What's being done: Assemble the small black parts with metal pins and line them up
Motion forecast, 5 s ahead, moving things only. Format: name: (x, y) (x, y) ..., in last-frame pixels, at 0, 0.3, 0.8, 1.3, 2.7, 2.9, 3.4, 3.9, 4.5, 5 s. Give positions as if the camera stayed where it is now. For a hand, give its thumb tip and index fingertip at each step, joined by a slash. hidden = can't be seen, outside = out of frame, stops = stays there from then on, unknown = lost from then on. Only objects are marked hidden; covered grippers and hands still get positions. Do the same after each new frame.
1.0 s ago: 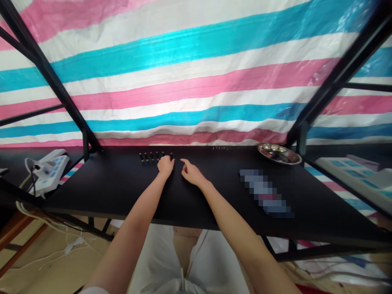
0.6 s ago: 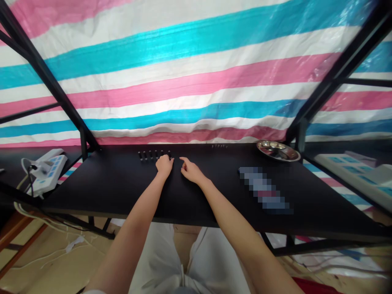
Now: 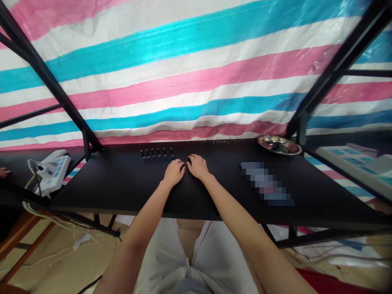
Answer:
small black part with metal pin: (172, 153) (172, 153) (172, 153) (172, 153) (183, 156) (183, 158) (184, 161) stops

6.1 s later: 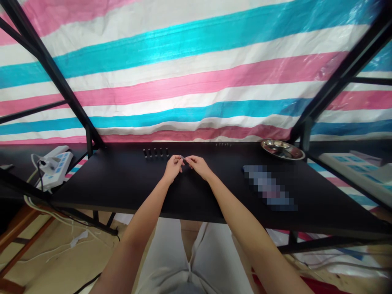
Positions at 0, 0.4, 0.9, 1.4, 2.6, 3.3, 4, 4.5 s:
small black part with metal pin: (186, 161) (184, 160) (186, 161) (185, 161) (205, 148) stops
left hand: (184, 159)/(182, 159) (182, 159)/(181, 158) (187, 164)/(185, 163) (183, 164)/(186, 162) (185, 166)/(189, 165) (179, 163)/(181, 159) (174, 160)/(172, 149) (173, 159)/(172, 149)
right hand: (186, 159)/(184, 161) (186, 159)/(183, 161) (190, 161)/(184, 160) (187, 164)/(183, 164) (204, 149)/(203, 149) (207, 151)/(207, 148) (194, 160)/(191, 153) (193, 162)/(190, 156)

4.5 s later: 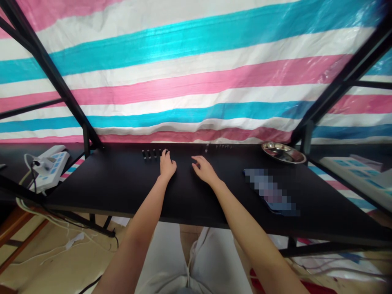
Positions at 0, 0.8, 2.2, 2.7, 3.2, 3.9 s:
left hand: (173, 161)/(171, 151) (186, 164)/(185, 158) (183, 156)/(182, 169) (187, 162)/(183, 163) stops
right hand: (193, 164)/(190, 158) (193, 158)/(191, 157) (193, 158)/(192, 157) (196, 156)/(194, 156) (191, 161)/(189, 161) (186, 171)/(187, 172)

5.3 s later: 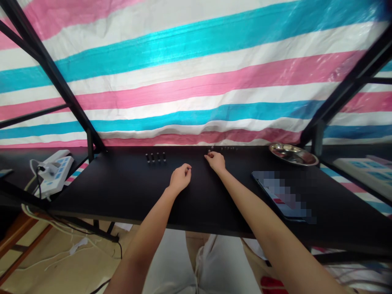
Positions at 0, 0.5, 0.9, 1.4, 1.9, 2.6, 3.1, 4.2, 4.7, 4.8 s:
small black part with metal pin: (164, 157) (164, 157) (164, 157) hidden hidden (192, 162) stops
left hand: (189, 170)/(192, 169) (189, 170)/(192, 169) (189, 170)/(191, 168) (178, 166)/(172, 155) (172, 164)/(168, 153) (188, 165)/(191, 155) (191, 168)/(191, 162) (187, 162)/(188, 173) stops
right hand: (206, 156)/(206, 156) (210, 157)/(210, 156) (210, 157)/(211, 156) (208, 162)/(206, 160) (204, 163)/(200, 162) (198, 161)/(194, 160) stops

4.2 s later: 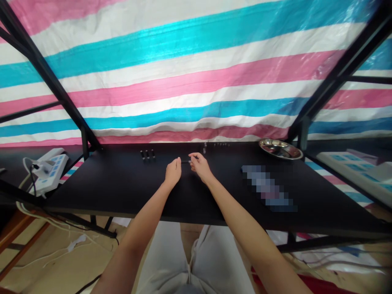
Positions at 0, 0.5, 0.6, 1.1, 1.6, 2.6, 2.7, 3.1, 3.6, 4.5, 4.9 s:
small black part with metal pin: (186, 162) (185, 161) (185, 161) (181, 162) (184, 159) (202, 152) stops
left hand: (179, 158)/(181, 168) (179, 157)/(179, 168) (177, 157)/(178, 168) (173, 156)/(175, 166) (180, 158)/(178, 168) (180, 162)/(181, 167) (181, 162)/(181, 167) (181, 163)/(181, 168) (181, 163)/(182, 168) (167, 156)/(150, 151) (163, 155)/(149, 150)
right hand: (190, 156)/(189, 157) (190, 158)/(188, 157) (190, 158)/(188, 156) (186, 164)/(184, 164) (185, 162)/(183, 162) (199, 154)/(200, 155) (199, 155)/(199, 155) (201, 155)/(201, 155) (203, 156)/(205, 156) (203, 158)/(201, 160) (201, 159)/(199, 161)

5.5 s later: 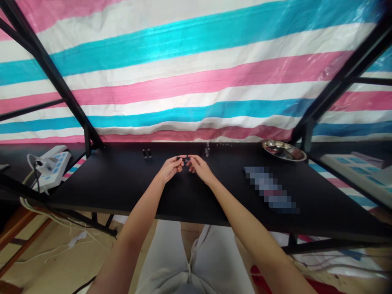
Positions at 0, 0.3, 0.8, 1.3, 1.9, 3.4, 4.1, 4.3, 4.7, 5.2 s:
small black part with metal pin: (186, 158) (185, 161) (189, 160) (189, 160) (185, 165) (208, 159) stops
left hand: (183, 160)/(186, 157) (185, 162)/(189, 160) (181, 157)/(183, 155) (183, 158)/(181, 160) (180, 158)/(178, 161) (201, 157)/(200, 157) (200, 160)/(197, 158) (189, 160)/(187, 150) (160, 156)/(155, 146) (160, 157)/(155, 148)
right hand: (191, 158)/(187, 157) (190, 160)/(188, 157) (192, 158)/(191, 156) (192, 158)/(189, 158) (188, 169)/(188, 170) (208, 162)/(210, 161) (203, 163)/(206, 167) (202, 163)/(204, 168) (198, 164)/(201, 170) (197, 165)/(200, 170)

